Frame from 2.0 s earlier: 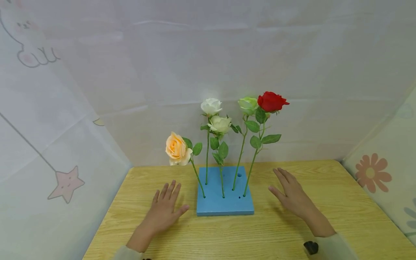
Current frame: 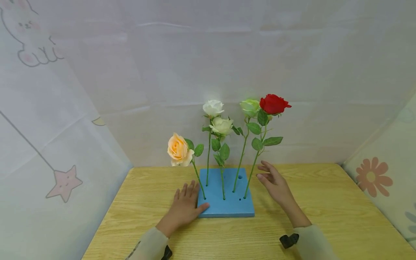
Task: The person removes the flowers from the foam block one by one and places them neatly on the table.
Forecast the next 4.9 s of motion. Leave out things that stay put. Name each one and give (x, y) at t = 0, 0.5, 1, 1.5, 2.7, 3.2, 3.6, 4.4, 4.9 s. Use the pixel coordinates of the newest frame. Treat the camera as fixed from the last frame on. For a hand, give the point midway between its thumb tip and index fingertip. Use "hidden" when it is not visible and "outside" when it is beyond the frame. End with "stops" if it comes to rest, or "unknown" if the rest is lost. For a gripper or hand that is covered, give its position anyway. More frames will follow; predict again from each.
red rose: (263, 140) (263, 140) (263, 140) (263, 140) (262, 140) (265, 133) (268, 130) (280, 134) (285, 141)
right hand: (254, 168) (252, 167) (250, 166) (247, 168) (243, 169) (245, 165) (248, 163) (264, 169) (272, 175)

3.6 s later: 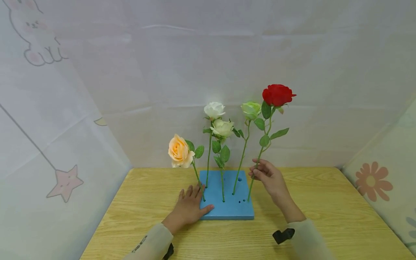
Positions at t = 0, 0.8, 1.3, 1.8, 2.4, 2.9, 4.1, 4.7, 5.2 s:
red rose: (268, 132) (281, 137) (285, 144) (291, 153) (298, 164) (305, 173) (322, 186) (330, 194) (330, 197)
right hand: (248, 166) (265, 171) (272, 177) (281, 186) (291, 196) (301, 202) (324, 212) (336, 218) (334, 220)

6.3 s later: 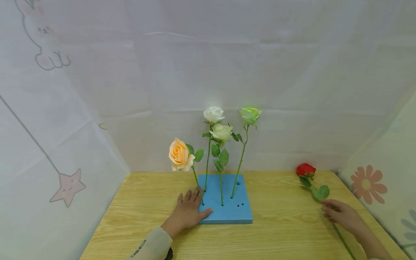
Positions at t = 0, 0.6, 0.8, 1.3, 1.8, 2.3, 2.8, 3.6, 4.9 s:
right hand: (316, 204) (295, 193) (288, 190) (275, 185) (267, 184) (258, 182) (249, 182) (238, 182) (227, 181)

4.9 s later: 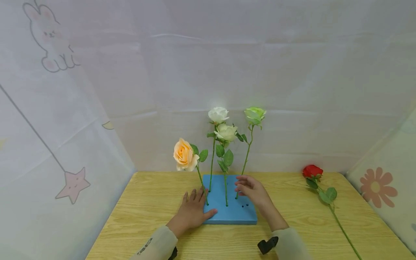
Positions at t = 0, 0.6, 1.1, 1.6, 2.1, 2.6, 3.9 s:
cream rose: (226, 160) (226, 160) (226, 160) (226, 160) (226, 160) (226, 160) (232, 154)
right hand: (231, 181) (227, 180) (222, 179) (220, 179) (218, 181) (218, 182) (222, 178)

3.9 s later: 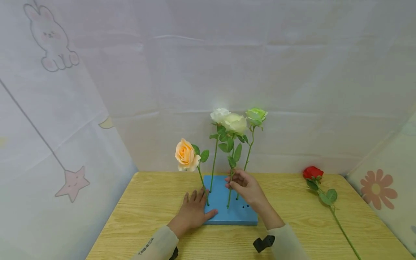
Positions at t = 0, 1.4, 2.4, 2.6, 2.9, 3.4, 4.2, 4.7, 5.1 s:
cream rose: (233, 155) (260, 164) (277, 177) (278, 180) (284, 183) (293, 187) (306, 194) (310, 198) (310, 201)
right hand: (222, 178) (252, 188) (273, 197) (275, 199) (281, 202) (290, 205) (301, 207) stops

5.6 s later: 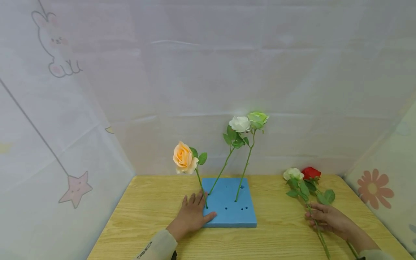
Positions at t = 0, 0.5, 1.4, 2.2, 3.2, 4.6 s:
right hand: (306, 208) (309, 211) (300, 199) (275, 194) (251, 190) (224, 186)

